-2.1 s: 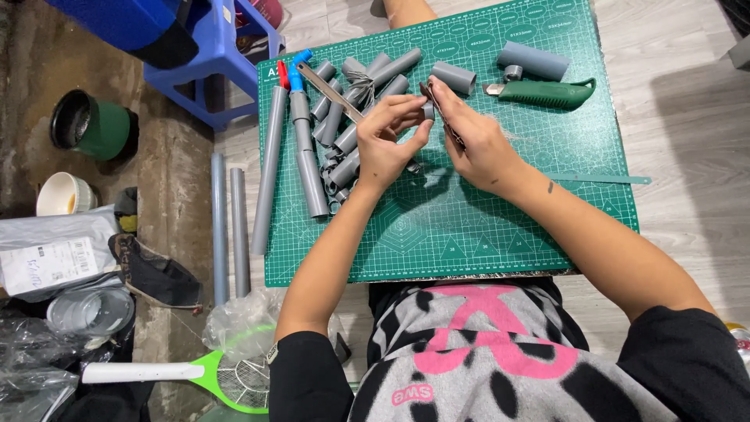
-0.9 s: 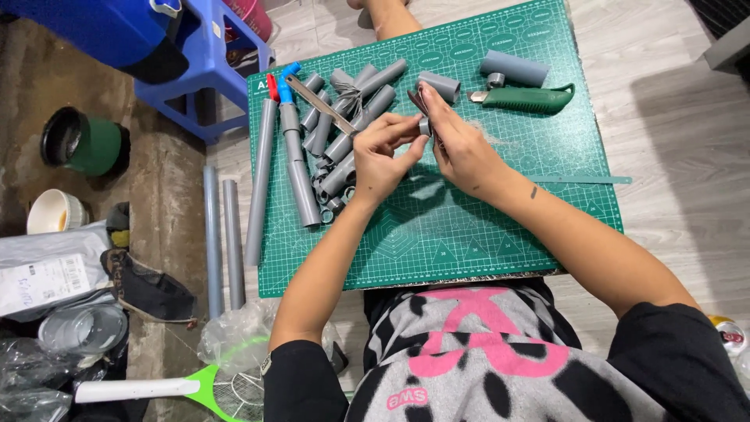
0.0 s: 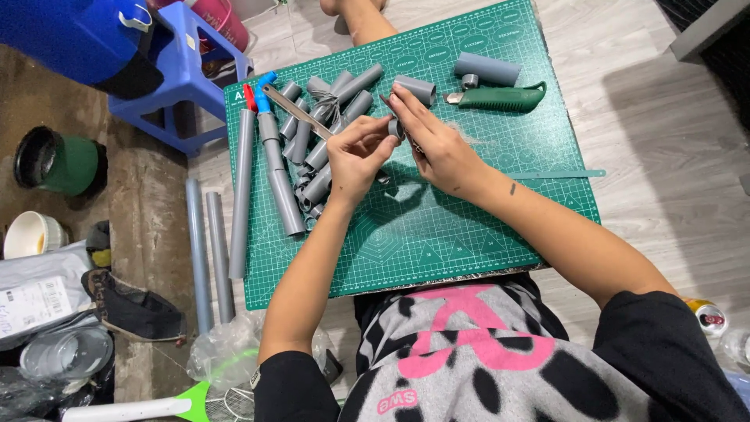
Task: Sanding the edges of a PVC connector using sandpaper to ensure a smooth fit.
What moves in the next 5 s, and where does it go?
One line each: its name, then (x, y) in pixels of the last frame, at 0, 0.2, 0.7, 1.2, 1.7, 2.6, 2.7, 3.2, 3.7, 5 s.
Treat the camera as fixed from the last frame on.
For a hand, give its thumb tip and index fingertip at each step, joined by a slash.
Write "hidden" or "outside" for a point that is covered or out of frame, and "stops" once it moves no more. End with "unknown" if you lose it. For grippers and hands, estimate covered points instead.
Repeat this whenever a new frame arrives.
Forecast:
small gray PVC connector ring: (395, 127) (387, 121) (398, 130) (403, 136) (389, 122) (396, 135) (397, 135) (385, 142) (402, 137) (384, 127)
folded brown sandpaper: (400, 121) (399, 125) (401, 122) (399, 107) (402, 112) (389, 105) (388, 105) (376, 115) (389, 104) (391, 122)
left hand: (396, 139)/(387, 115) (391, 131)/(383, 110) (397, 142)/(393, 121) (401, 146)/(398, 125) (389, 133)/(385, 113) (393, 144)/(395, 127) (395, 142)/(397, 127) (393, 141)/(396, 128) (397, 144)/(400, 131) (381, 133)/(381, 114)
right hand: (408, 131)/(389, 99) (403, 134)/(385, 103) (422, 139)/(395, 99) (425, 129)/(404, 89) (423, 131)/(403, 91) (412, 126)/(389, 108) (412, 127)/(391, 108) (399, 139)/(379, 125) (418, 121)/(392, 104) (420, 128)/(386, 115)

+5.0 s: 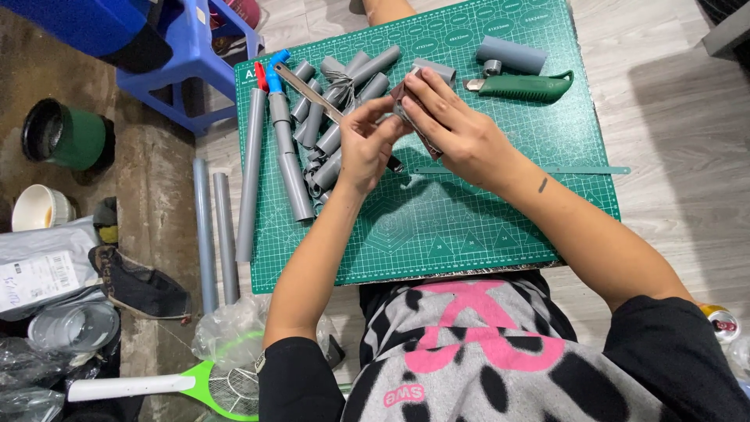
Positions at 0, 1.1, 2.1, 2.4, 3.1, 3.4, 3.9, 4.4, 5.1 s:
folded brown sandpaper: (410, 109) (430, 99) (421, 113) (417, 117) (420, 116) (415, 118) stops
left hand: (398, 120)/(399, 99) (402, 120)/(401, 101) (413, 123)/(402, 102) (407, 119)/(399, 100) (417, 123)/(406, 102) (402, 111)/(392, 91) (403, 114)/(396, 95) (404, 116)/(397, 97) (413, 121)/(406, 100)
right hand: (440, 115)/(405, 101) (437, 105)/(440, 62) (430, 127)/(419, 86) (424, 133)/(413, 94) (427, 130)/(410, 89) (424, 134)/(405, 93) (429, 135)/(411, 95) (433, 134)/(410, 93) (422, 129)/(406, 92)

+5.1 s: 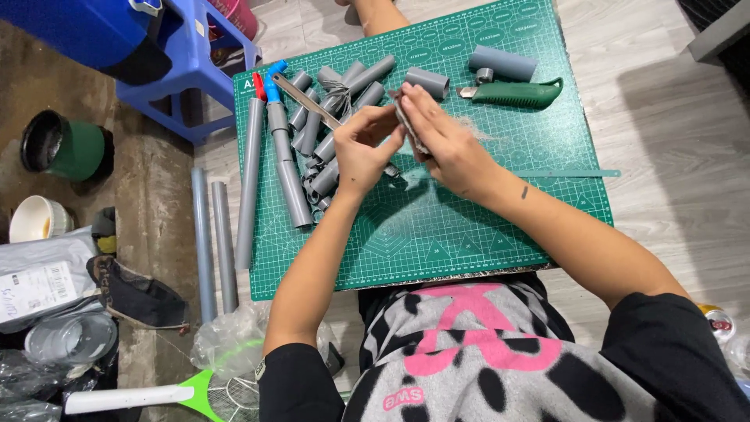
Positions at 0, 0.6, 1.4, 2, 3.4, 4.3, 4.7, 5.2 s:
small gray PVC connector ring: (408, 120) (420, 130) (396, 117) (399, 122) (392, 111) (419, 134) (414, 141) (419, 126)
left hand: (407, 126)/(400, 106) (424, 138)/(416, 120) (406, 122)/(392, 106) (411, 128)/(399, 115) (395, 121)/(390, 112) (418, 130)/(362, 75) (414, 125)/(425, 113) (412, 121)/(413, 118)
right hand: (416, 134)/(400, 99) (421, 129)/(411, 90) (423, 136)/(401, 97) (419, 134)/(401, 100) (424, 128)/(401, 96) (417, 138)/(400, 102) (406, 149)/(402, 102) (412, 127)/(409, 120)

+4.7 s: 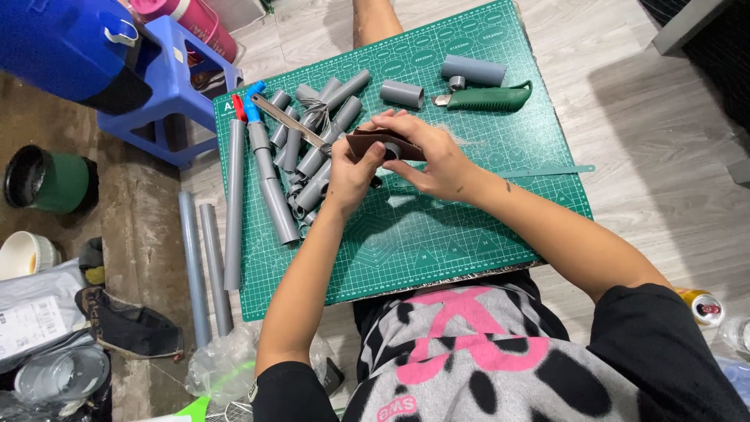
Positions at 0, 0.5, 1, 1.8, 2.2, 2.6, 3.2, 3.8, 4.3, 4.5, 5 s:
small gray PVC connector ring: (391, 151) (395, 137) (399, 122) (403, 124) (402, 123) (397, 117) (404, 125) (398, 123) (448, 215) (448, 224) (444, 223)
folded brown sandpaper: (381, 144) (377, 131) (375, 129) (371, 126) (386, 131) (382, 132) (374, 119) (373, 203) (423, 225) stops
left hand: (390, 136)/(400, 123) (388, 132)/(390, 129) (386, 137)/(384, 122) (378, 132)/(370, 107) (397, 141)/(381, 109) (394, 146)/(381, 116) (366, 131)/(363, 114) (382, 221)/(357, 182) (429, 243)/(394, 196) (428, 237)/(423, 206) (439, 242)/(424, 202)
right hand: (384, 159)/(375, 114) (389, 138)/(384, 132) (402, 126)/(392, 117) (402, 135)/(408, 115) (403, 125)/(402, 114) (403, 120)/(398, 114) (403, 126)/(404, 120) (402, 131)/(403, 122) (453, 221)/(441, 211) (454, 230)/(446, 226) (450, 234)/(434, 228)

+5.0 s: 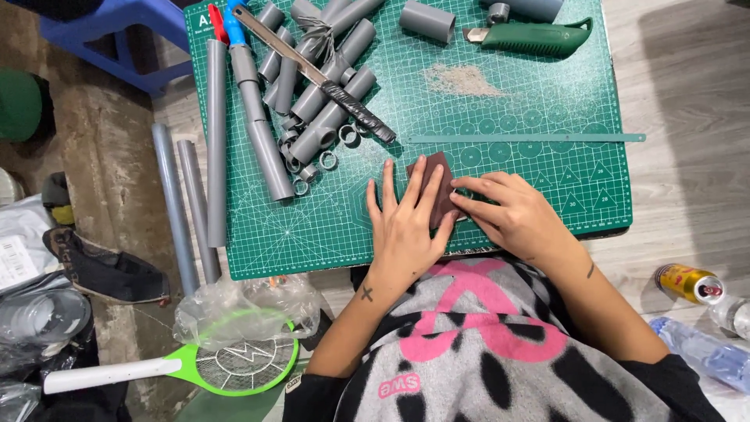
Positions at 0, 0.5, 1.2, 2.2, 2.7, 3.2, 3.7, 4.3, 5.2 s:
small gray PVC connector ring: (462, 193) (459, 196) hidden hidden (509, 197) (477, 207) (471, 206) (442, 228) (440, 194)
folded brown sandpaper: (435, 190) (437, 193) (443, 197) (439, 192) (436, 218) (407, 218) (411, 213) (418, 212) (414, 203)
left hand: (453, 214)/(441, 168) (453, 215)/(433, 163) (458, 216)/(429, 162) (458, 216)/(425, 153) (447, 214)/(433, 188) (395, 224)/(388, 197) (399, 225)/(416, 199) (424, 222)/(398, 176) (388, 231)/(385, 193)
right hand: (467, 207)/(449, 199) (474, 204)/(451, 198) (456, 163)/(436, 158) (483, 215)/(467, 214) (505, 208)/(507, 189) (478, 211)/(477, 200) (475, 212)/(473, 204) (453, 238)/(439, 212) (442, 199)/(428, 176)

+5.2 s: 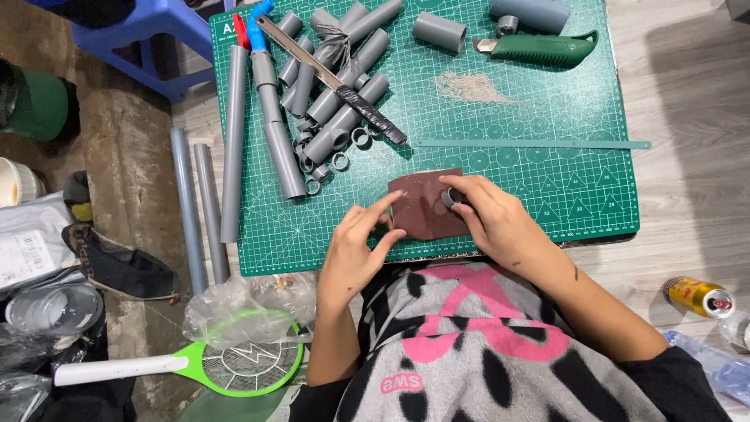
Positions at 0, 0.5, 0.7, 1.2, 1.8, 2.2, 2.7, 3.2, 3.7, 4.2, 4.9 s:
small gray PVC connector ring: (451, 197) (451, 196) (464, 195) (459, 197) (455, 196) hidden hidden hidden hidden hidden (439, 172)
folded brown sandpaper: (425, 205) (428, 204) (431, 204) (417, 193) stops
left hand: (400, 232)/(398, 195) (404, 229)/(425, 209) (419, 227)/(437, 213) (437, 216)/(426, 204) (442, 216)/(431, 195) (443, 218)/(432, 196) (444, 218)/(432, 196) (444, 219)/(431, 195) (444, 219)/(422, 201) stops
right hand: (453, 202)/(440, 180) (457, 201)/(445, 183) (471, 202)/(467, 186) (462, 202)/(456, 191) (462, 202)/(450, 197) (467, 214)/(452, 210) (455, 200)/(447, 194) (457, 201)/(447, 193) (454, 201)/(448, 189) (450, 202)/(445, 194) (441, 181)/(437, 162)

